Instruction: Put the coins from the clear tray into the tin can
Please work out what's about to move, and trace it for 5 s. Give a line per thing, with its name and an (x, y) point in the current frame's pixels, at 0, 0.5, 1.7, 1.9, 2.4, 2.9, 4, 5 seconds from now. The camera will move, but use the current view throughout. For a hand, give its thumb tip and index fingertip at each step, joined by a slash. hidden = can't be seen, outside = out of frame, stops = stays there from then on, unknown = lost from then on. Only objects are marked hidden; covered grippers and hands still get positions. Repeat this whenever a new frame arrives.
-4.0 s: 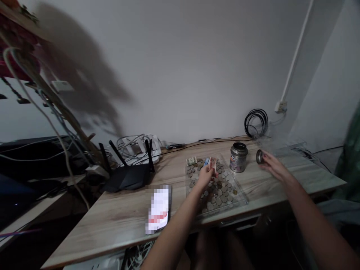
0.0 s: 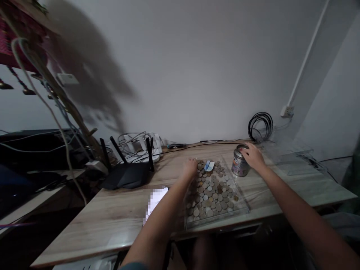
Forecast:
pale green banknote: (204, 164) (211, 165) (213, 167) (216, 164) (217, 165) (243, 146) hidden hidden
left hand: (198, 169)/(197, 163) (208, 165)/(209, 166) (215, 167)/(213, 174) (214, 169)/(210, 171) (216, 168)/(214, 173) (214, 166)/(214, 168) (203, 162)/(206, 165) (201, 168)/(206, 166)
right hand: (241, 150)/(240, 151) (224, 161)/(221, 156) (213, 169)/(215, 169) (214, 168)/(218, 167) (216, 165)/(217, 167) (238, 149)/(238, 147) (238, 146)/(241, 146) (213, 173)/(206, 167)

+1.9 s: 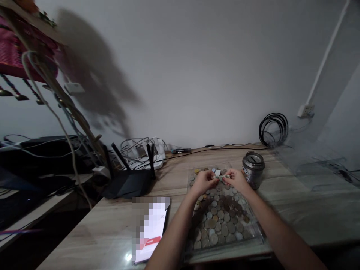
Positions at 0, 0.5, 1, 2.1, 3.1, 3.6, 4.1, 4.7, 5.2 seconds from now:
pale green banknote: (222, 176) (222, 178) (255, 156) hidden hidden hidden hidden hidden hidden
blue and white banknote: (216, 173) (216, 173) (216, 173) (216, 173) (214, 171) (209, 163) (217, 179) stops
left hand: (220, 180)/(216, 182) (223, 180)/(220, 186) (220, 178)/(220, 179) (207, 172)/(211, 175) (206, 178)/(211, 175) (206, 168)/(209, 173) (215, 178)/(214, 181) stops
right hand: (220, 180)/(225, 178) (223, 176)/(224, 179) (249, 158)/(248, 156) (249, 154)/(252, 153) (219, 184)/(211, 177) (210, 174)/(206, 171) (216, 178)/(213, 175) (217, 177)/(215, 178) (217, 177)/(217, 177)

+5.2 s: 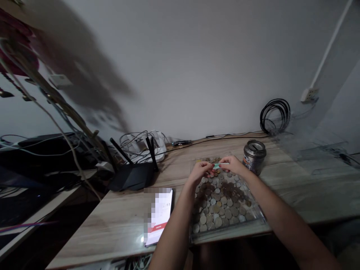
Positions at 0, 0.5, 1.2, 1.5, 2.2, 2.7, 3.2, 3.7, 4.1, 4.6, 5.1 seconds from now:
blue and white banknote: (218, 166) (217, 155) (259, 136) (256, 138) hidden hidden hidden hidden hidden hidden hidden
handful of coins: hidden hidden hidden hidden hidden hidden hidden hidden (213, 191) (208, 192) (220, 197)
left hand: (216, 165)/(214, 170) (215, 162)/(215, 166) (211, 162)/(212, 166) (211, 162)/(213, 165) (210, 162)/(213, 165) (211, 162)/(213, 162) (203, 159)/(206, 157) (200, 159)/(204, 158) (212, 186)/(214, 182) (207, 188)/(206, 186) (219, 190)/(221, 188)
right hand: (218, 166)/(218, 166) (213, 161)/(214, 162) (259, 142)/(259, 139) (256, 143)/(257, 139) (256, 148)/(252, 143) (252, 147)/(250, 140) (207, 168)/(209, 159) (211, 191)/(209, 183) unknown

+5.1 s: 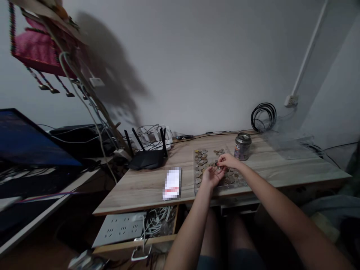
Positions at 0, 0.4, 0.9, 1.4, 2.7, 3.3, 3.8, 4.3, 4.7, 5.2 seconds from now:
left hand: (214, 167)/(216, 165) (213, 169)/(214, 164) (215, 166)/(214, 163) (210, 166)/(215, 163) (209, 166)/(215, 163) (208, 165)/(214, 163) (204, 165)/(212, 161) (208, 163)/(214, 161) (211, 164)/(216, 161) (218, 169)/(212, 168)
right hand: (216, 166)/(218, 165) (223, 153)/(223, 154) (245, 136)/(244, 135) (215, 172)/(214, 169) (220, 160)/(220, 160) (245, 136)/(244, 136) (217, 175)/(214, 173) (244, 133)/(244, 135) (239, 136)/(242, 136) (222, 179)/(218, 169)

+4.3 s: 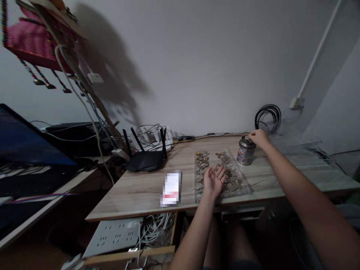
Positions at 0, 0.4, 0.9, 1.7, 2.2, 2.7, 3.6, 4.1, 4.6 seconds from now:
handful of coins: hidden hidden hidden hidden (199, 177) (198, 178) (205, 181) stops
left hand: (210, 168)/(217, 165) (214, 169)/(219, 166) (221, 175)/(214, 173) (209, 181)/(210, 182) (202, 174)/(205, 173) (201, 175)/(203, 174) (205, 174)/(204, 174) (206, 174)/(205, 173) (207, 174)/(208, 172)
right hand: (249, 137)/(249, 139) (243, 140)/(246, 140) (225, 185)/(221, 173) (216, 196)/(215, 190) (210, 196)/(205, 191) (211, 195)/(207, 197) (226, 193)/(222, 184) (222, 195)/(216, 190) (212, 179)/(214, 179)

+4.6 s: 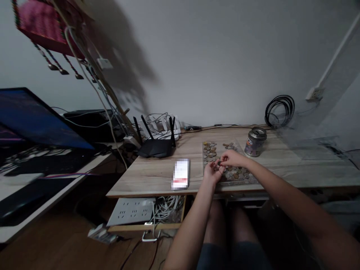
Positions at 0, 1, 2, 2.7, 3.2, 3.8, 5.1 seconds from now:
handful of coins: (215, 168) (215, 169) (224, 166) (223, 166) (222, 167) (221, 167) (219, 166)
left hand: (215, 162)/(216, 160) (213, 163)/(213, 162) (226, 162)/(226, 157) (220, 160)/(226, 157) (220, 160)/(225, 156) (217, 160)/(223, 157) (215, 161)/(221, 157)
right hand: (220, 166)/(222, 166) (246, 181)/(245, 181) (260, 131)/(259, 130) (230, 157)/(230, 156) (256, 130)/(257, 130) (227, 164)/(225, 166) (224, 167)/(223, 168)

